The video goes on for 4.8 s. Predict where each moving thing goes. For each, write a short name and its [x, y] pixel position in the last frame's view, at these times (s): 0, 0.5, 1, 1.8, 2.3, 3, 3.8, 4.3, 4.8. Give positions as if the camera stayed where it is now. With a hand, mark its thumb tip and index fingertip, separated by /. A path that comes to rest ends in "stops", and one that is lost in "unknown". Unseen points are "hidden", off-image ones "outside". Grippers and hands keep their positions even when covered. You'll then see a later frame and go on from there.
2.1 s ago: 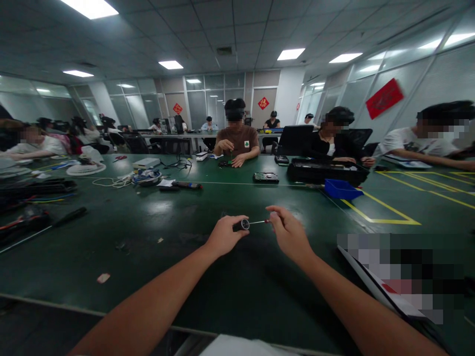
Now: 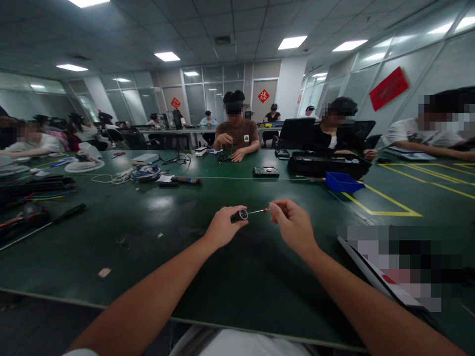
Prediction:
right hand: [270, 204]/[268, 209] [273, 205]/[269, 201] [272, 202]/[270, 203] [280, 199]/[277, 203] [273, 205]/[270, 208] [270, 207]/[267, 210] [272, 204]/[268, 208] [271, 206]/[266, 212] [278, 198]/[274, 206]

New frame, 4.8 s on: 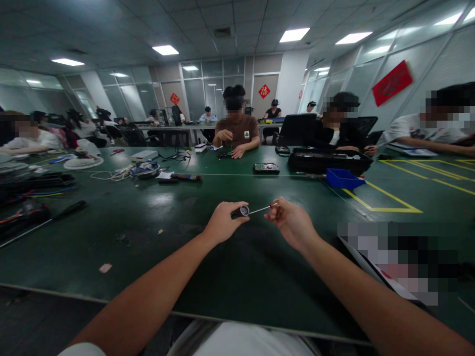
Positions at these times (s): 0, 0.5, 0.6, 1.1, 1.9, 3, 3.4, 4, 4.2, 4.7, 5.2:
right hand: [278, 194]/[274, 203] [277, 197]/[273, 200] [275, 198]/[272, 201] [270, 202]/[265, 209] [274, 196]/[271, 201] [273, 202]/[269, 203] [270, 203]/[267, 204] [267, 204]/[265, 205] [272, 203]/[268, 204] stops

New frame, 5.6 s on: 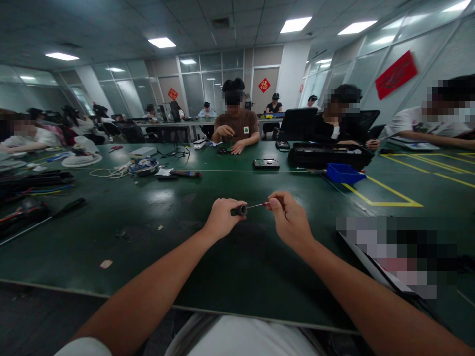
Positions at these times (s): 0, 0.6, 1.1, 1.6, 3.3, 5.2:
black cylindrical device with silver rim: [238, 211] [234, 202] [234, 216] [231, 227] [115, 201] hidden
small red-handled screwdriver: [265, 204] [271, 196] [270, 196] [268, 197] [265, 201] [263, 203]
left hand: [245, 217]/[247, 204] [241, 205]/[240, 199] [240, 221]/[243, 221] [238, 240]/[239, 232] [114, 197]/[118, 194] [119, 197]/[120, 192]
right hand: [271, 199]/[267, 201] [279, 195]/[277, 192] [275, 196]/[276, 193] [276, 197]/[274, 194] [272, 200]/[270, 198] [268, 201]/[266, 199]

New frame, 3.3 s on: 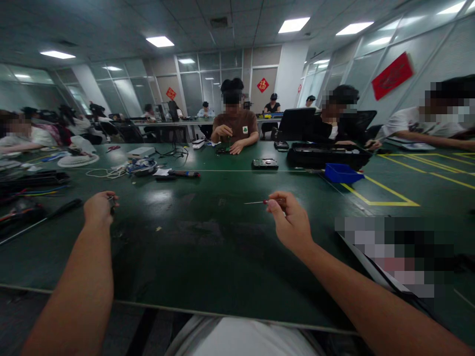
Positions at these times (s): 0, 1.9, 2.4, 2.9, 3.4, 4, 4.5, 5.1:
black cylindrical device with silver rim: [112, 202] hidden [116, 199] [130, 197] [214, 192] [238, 209] stops
small red-handled screwdriver: [264, 202] [262, 204] [262, 204] [262, 203] [262, 212] [264, 203] stops
left hand: [111, 198]/[114, 195] [116, 198]/[117, 192] [115, 198]/[117, 192] [133, 191]/[135, 185] [222, 199]/[220, 188] [243, 217]/[246, 204] stops
right hand: [271, 201]/[269, 198] [267, 202]/[265, 200] [266, 202]/[265, 200] [267, 201]/[265, 199] [266, 200]/[268, 208] [270, 198]/[267, 198] stops

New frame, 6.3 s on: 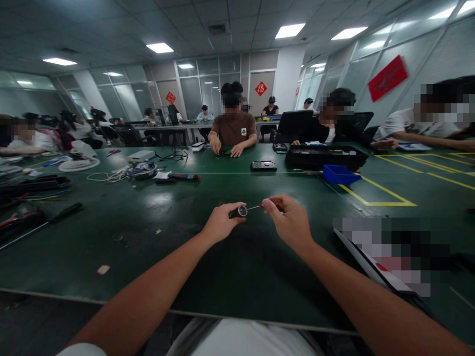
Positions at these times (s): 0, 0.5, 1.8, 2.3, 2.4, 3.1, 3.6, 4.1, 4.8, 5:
right hand: [264, 200]/[265, 204] [267, 200]/[262, 201] [272, 195]/[268, 199] [264, 201]/[264, 204] [264, 202]/[263, 204] [267, 201]/[260, 202] [274, 191]/[270, 201] [275, 196]/[270, 200] [264, 204]/[261, 204] [267, 200]/[264, 203]

